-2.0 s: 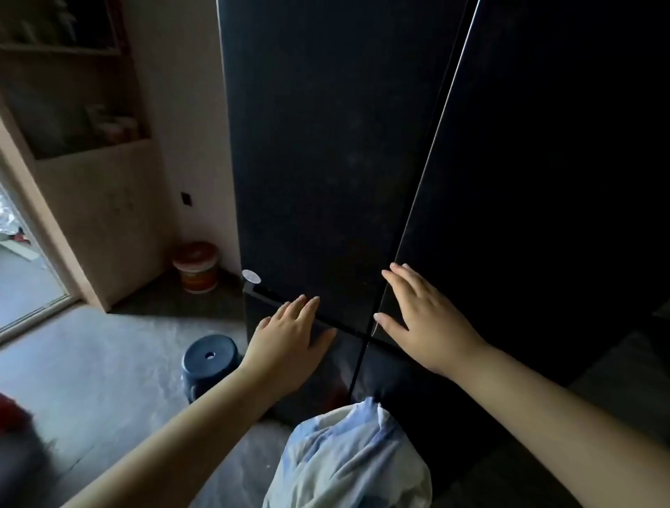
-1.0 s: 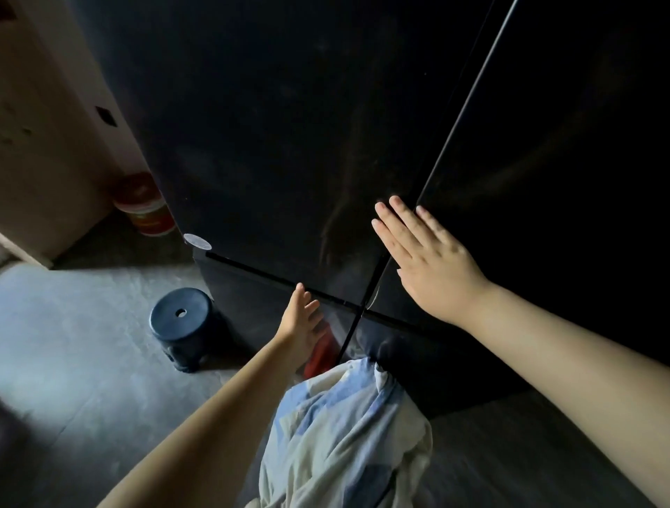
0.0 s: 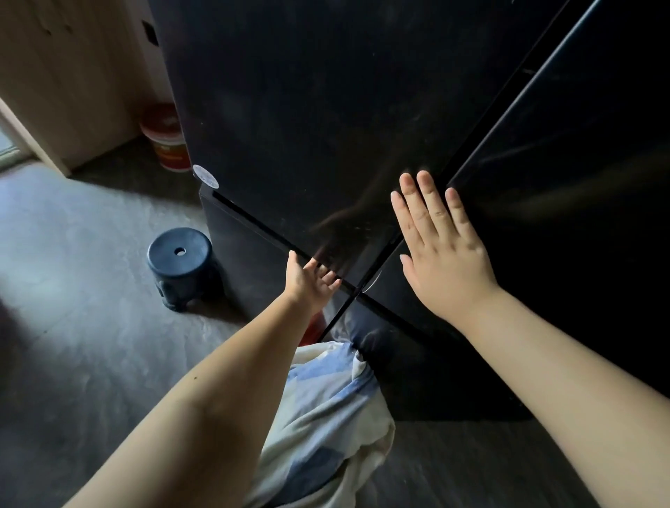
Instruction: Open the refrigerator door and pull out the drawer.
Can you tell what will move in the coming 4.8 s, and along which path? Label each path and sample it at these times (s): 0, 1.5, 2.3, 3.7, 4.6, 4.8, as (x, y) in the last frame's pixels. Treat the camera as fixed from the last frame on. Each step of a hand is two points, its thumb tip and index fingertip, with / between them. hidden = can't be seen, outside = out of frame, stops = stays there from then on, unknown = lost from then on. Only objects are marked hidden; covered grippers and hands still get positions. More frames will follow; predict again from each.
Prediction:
black refrigerator door: (330, 105) outside hidden outside outside outside
left hand: (297, 249)/(330, 250) (335, 145)/(427, 100) (227, 314)/(303, 254) (32, 347)/(45, 276) outside outside
right hand: (401, 245)/(400, 186) (323, 274)/(394, 212) (282, 303)/(343, 248) (124, 269)/(109, 204) (58, 229)/(39, 169) (41, 214)/(49, 174)

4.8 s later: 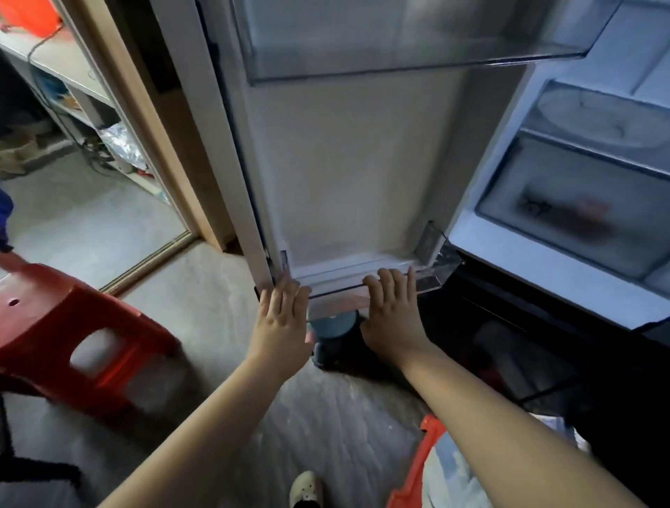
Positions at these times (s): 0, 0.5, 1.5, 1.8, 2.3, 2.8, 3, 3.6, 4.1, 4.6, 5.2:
black refrigerator door: (351, 131) (333, 130) (428, 131) stops
translucent refrigerator drawer: (576, 207) (576, 207) (576, 207) (583, 209) (578, 213) (582, 221) (579, 227) (575, 241) (567, 243) stops
left hand: (309, 342)/(300, 291) (360, 314)/(361, 267) (568, 163)/(567, 180) (543, 161)/(553, 180) (534, 165)/(558, 181) (522, 185)/(565, 196) (523, 193)/(565, 204) (518, 213)/(558, 223) (592, 186)/(606, 192) (598, 204)/(585, 205) (570, 194)/(565, 194)
right hand: (370, 318)/(369, 284) (390, 310)/(382, 271) (648, 207)/(649, 208) (663, 207)/(661, 201) outside/(666, 208) outside/(664, 238) outside/(665, 249) outside/(664, 270) outside (655, 227)/(635, 240) (571, 262)/(557, 243)

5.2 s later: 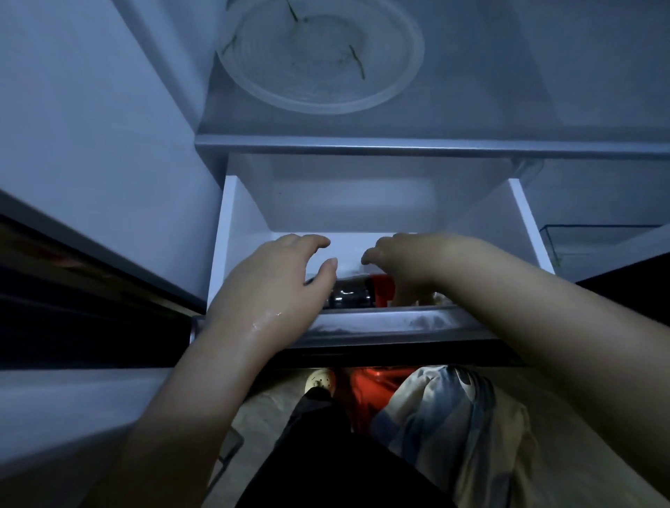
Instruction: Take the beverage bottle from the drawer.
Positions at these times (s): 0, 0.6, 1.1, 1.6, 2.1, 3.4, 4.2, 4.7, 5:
cola bottle with red label: (379, 291) (382, 289) (378, 242) (385, 238) (417, 227) (384, 312) hidden hidden hidden
left hand: (331, 251)/(331, 230) (332, 253)/(331, 230) (335, 251)/(335, 231) (335, 249)/(331, 216) (381, 293)/(347, 185) (367, 407)/(295, 309) unknown
right hand: (386, 302)/(363, 261) (393, 304)/(380, 275) (389, 281)/(368, 215) (397, 266)/(378, 215) (438, 280)/(406, 193) (481, 388)/(582, 201) unknown

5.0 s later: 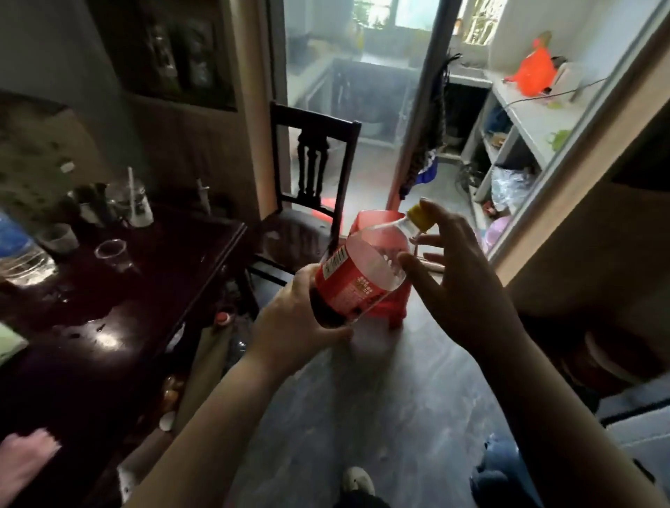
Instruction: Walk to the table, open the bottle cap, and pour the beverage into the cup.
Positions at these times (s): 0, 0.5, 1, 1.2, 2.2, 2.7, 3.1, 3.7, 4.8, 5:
cola bottle with red label: (358, 274) (268, 250) (187, 258) (152, 240) (84, 224) (77, 228) (70, 228) stops
yellow bottle cap: (421, 216) (301, 191) (200, 201) (165, 188) (93, 174) (94, 180) (81, 172) (84, 172) (96, 178) (90, 174)
left hand: (360, 326)/(325, 263) (287, 298)/(238, 260) (217, 298)/(163, 278) (181, 278)/(133, 259) (114, 254)/(69, 238) (103, 261)/(55, 242) (103, 271)/(56, 247) stops
right hand: (399, 256)/(421, 199) (303, 212)/(292, 180) (208, 218)/(189, 194) (165, 193)/(156, 182) (81, 170)/(91, 175) (73, 171)/(93, 179) (76, 175)/(70, 170) (82, 175)/(78, 174) (88, 175)/(98, 181) (95, 182)/(79, 172)

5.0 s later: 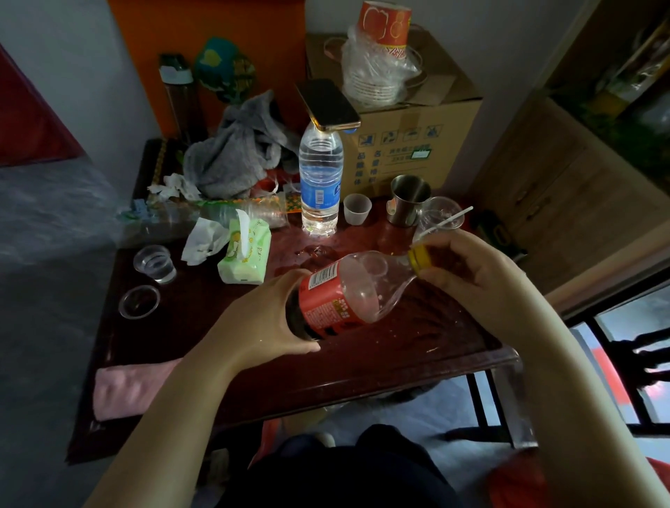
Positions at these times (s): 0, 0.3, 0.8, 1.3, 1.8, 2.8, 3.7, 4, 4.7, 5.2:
cola bottle with red label: (341, 294) (334, 295) (338, 291) (352, 283) (358, 273) (336, 273) (332, 270) (330, 272) stops
yellow bottle cap: (420, 259) (413, 263) (416, 259) (423, 250) (422, 235) (438, 245) (435, 247) stops
left hand: (326, 351)/(321, 279) (319, 351)/(314, 278) (321, 346)/(316, 275) (338, 337)/(331, 275) (348, 324)/(335, 269) (332, 311)/(314, 270) (328, 309)/(308, 269) stops
right hand: (414, 273)/(410, 247) (418, 260)/(413, 231) (421, 248)/(417, 220) (420, 259)/(413, 239) (423, 246)/(414, 217) (435, 250)/(430, 237) (432, 252)/(427, 241) stops

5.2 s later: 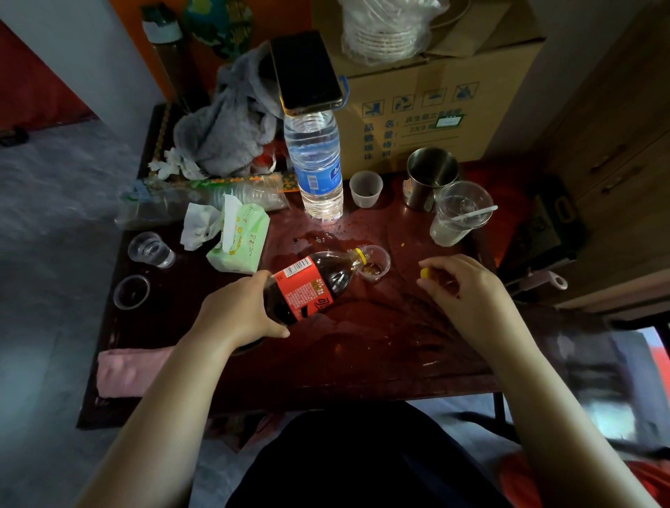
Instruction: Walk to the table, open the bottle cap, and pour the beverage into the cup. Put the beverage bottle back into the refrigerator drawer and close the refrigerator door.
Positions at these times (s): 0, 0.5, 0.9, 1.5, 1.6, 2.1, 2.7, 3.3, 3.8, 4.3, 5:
cola bottle with red label: (303, 287) (306, 285) (306, 287) (261, 349) (242, 365) outside hidden hidden hidden hidden hidden
yellow bottle cap: (425, 273) (427, 275) (403, 246) (294, 280) (272, 295) outside hidden hidden hidden hidden hidden
left hand: (293, 332)/(278, 281) (302, 329)/(283, 277) (308, 338)/(286, 286) (276, 398)/(230, 348) (260, 414)/(213, 367) outside unknown
right hand: (419, 281)/(419, 263) (419, 283)/(419, 265) (395, 257)/(393, 236) (292, 289)/(286, 274) (272, 306)/(262, 290) outside unknown

